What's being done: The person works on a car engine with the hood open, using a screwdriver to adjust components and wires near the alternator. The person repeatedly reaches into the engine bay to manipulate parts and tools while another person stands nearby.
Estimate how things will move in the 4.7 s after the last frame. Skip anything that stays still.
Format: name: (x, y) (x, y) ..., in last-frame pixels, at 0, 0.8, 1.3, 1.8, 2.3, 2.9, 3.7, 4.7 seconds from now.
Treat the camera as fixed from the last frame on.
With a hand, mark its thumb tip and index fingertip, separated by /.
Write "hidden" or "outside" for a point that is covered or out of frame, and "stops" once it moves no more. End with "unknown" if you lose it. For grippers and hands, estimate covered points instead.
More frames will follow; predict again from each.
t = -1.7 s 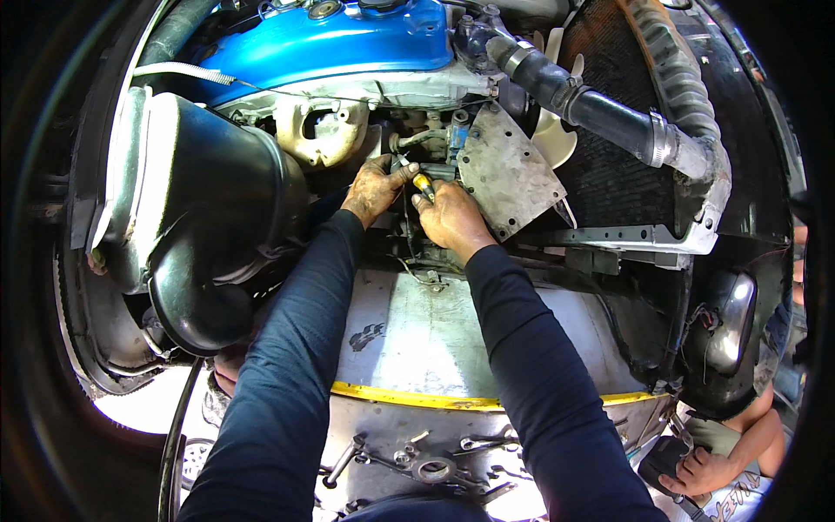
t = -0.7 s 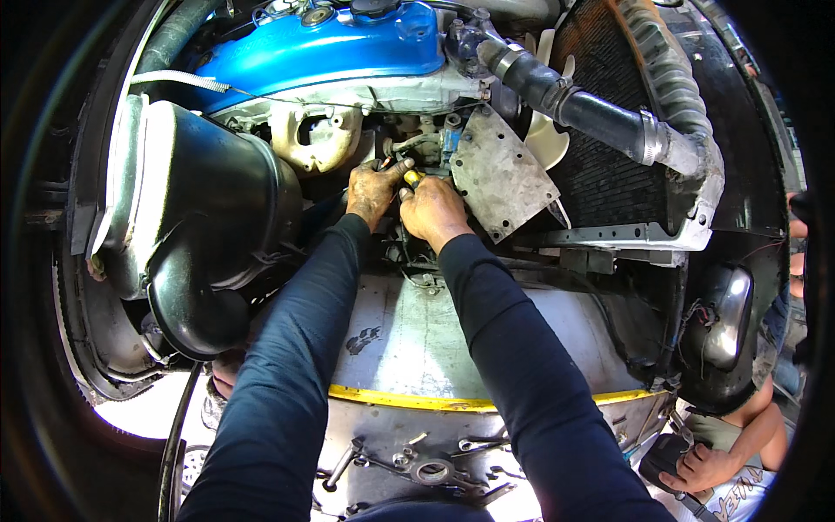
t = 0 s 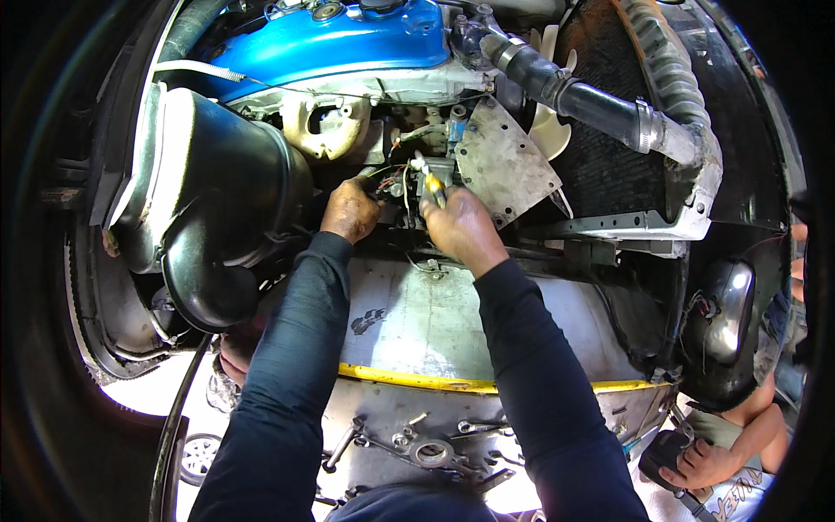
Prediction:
thin electrical wire: (386, 171) (404, 165) (405, 162) (406, 162) (404, 161) (405, 160) (394, 152) (396, 154)
left hand: (380, 197)/(372, 177) (411, 168)/(407, 168) (414, 167)/(411, 168) (420, 167)/(410, 171) (425, 167)/(409, 167) (424, 166)/(406, 171) (394, 156)/(398, 155) (408, 168)/(406, 164)
right hand: (423, 205)/(438, 214) (423, 218)/(440, 206) (421, 208)/(440, 194) (422, 199)/(440, 195) (421, 200)/(440, 196) (423, 200)/(442, 188) (418, 196)/(434, 192) (417, 204)/(433, 189)

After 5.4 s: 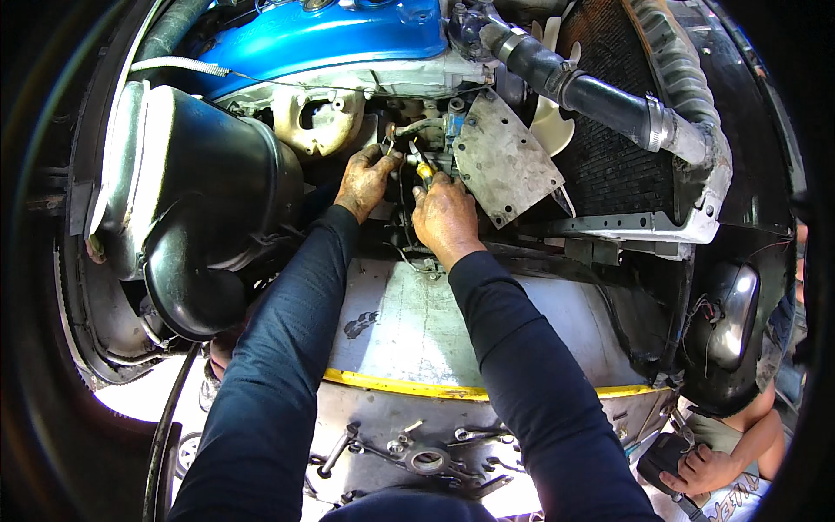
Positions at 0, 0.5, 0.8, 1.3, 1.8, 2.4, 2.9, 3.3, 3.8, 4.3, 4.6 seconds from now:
yellow-handled cutting pliers: (424, 170) (403, 185) (396, 248) (424, 201) (411, 180) (428, 165) (428, 167) (426, 175) (414, 178) (426, 184) (418, 173)
thin electrical wire: (390, 146) (371, 166) (376, 164) (387, 157) (387, 160) (395, 159) (388, 155) (396, 158) (388, 156) (402, 160) (398, 154)
left hand: (398, 154)/(401, 155) (363, 183)/(352, 173) (368, 159)/(360, 155) (385, 151)/(386, 152) (397, 166)/(398, 156) (387, 166)/(375, 156) (376, 151)/(359, 140) (399, 160)/(397, 161) (393, 161)/(388, 160) (409, 178)/(400, 164) (403, 160)/(395, 159)
right hand: (418, 190)/(438, 187) (405, 220)/(419, 201) (403, 270)/(415, 256) (429, 225)/(443, 211) (410, 212)/(429, 195) (422, 189)/(443, 187) (420, 194)/(443, 190) (421, 199)/(441, 195) (415, 209)/(433, 188) (419, 199)/(439, 195) (418, 203)/(434, 191)

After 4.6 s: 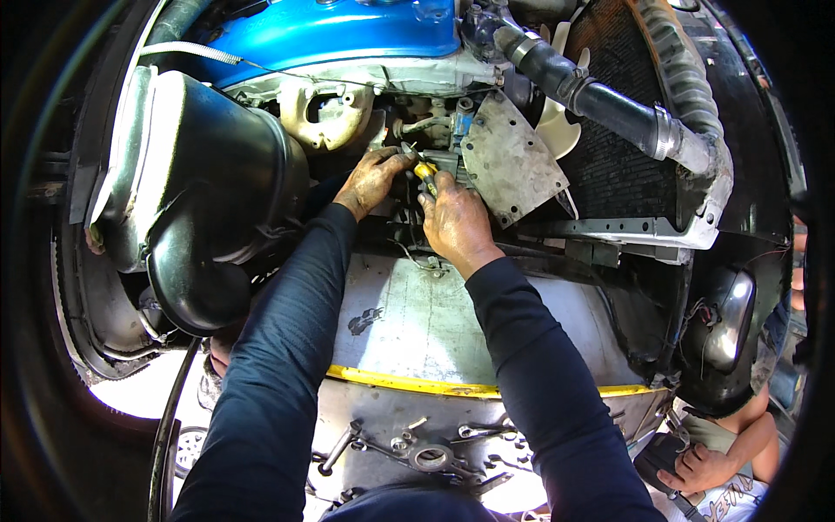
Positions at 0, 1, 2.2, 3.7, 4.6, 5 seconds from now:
yellow-handled cutting pliers: (424, 171) (428, 171) (433, 169) (490, 417) (409, 487) (401, 479)
left hand: (409, 157)/(400, 155) (428, 153)/(402, 151) (422, 162)/(403, 152) (390, 157)/(377, 140) (350, 506)/(336, 494) outside
right hand: (423, 200)/(439, 189) (427, 188)/(442, 186) (427, 191)/(445, 186) (489, 450)/(502, 423) (419, 496)/(417, 480) (414, 482)/(410, 466)

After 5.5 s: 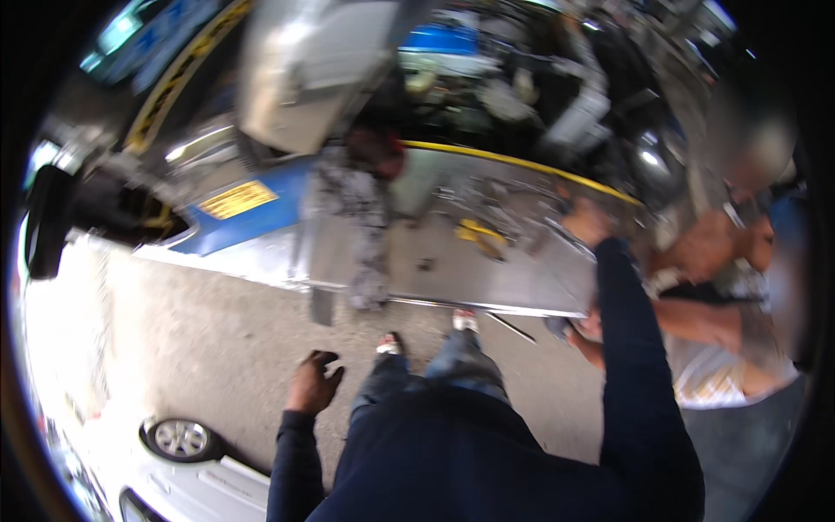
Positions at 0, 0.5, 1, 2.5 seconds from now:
black and orange test probe with wire: (569, 209) (605, 263) (455, 348) (154, 445)
left hand: (342, 370)/(336, 358) (387, 371)/(395, 341) (427, 319)/(465, 313) (157, 434)/(161, 429)
right hand: (571, 219)/(573, 217) (589, 281)/(613, 249) (495, 396)/(499, 346) (265, 356)/(264, 362)

